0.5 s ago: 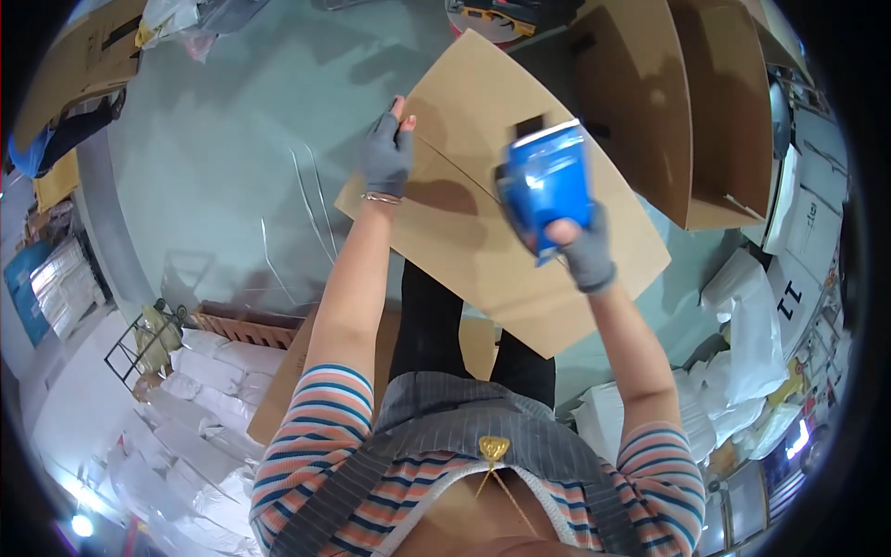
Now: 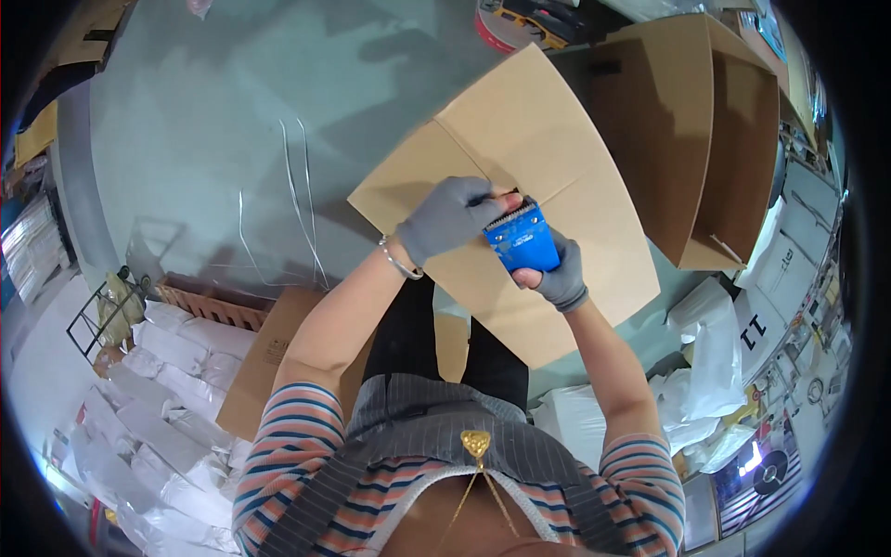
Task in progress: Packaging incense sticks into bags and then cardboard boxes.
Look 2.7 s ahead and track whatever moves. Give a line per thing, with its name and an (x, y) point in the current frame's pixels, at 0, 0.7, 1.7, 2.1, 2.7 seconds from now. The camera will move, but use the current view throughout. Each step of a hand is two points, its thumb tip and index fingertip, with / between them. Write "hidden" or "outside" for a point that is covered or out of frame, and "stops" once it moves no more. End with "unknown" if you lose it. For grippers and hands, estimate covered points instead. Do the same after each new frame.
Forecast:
large brown cardboard box: (504, 202) (515, 206) (537, 224) (494, 221) (492, 229)
blue tape dispenser with black tape: (523, 238) (488, 198) (501, 170) (587, 353) (539, 312)
left hand: (503, 201)/(494, 212) (442, 121)/(437, 126) (413, 101)/(413, 113) (405, 82)/(387, 78) (387, 58)/(370, 65)
right hand: (514, 277)/(519, 247) (471, 217)/(497, 211) (486, 182)/(494, 196) (586, 376)/(591, 362) (541, 301)/(542, 296)

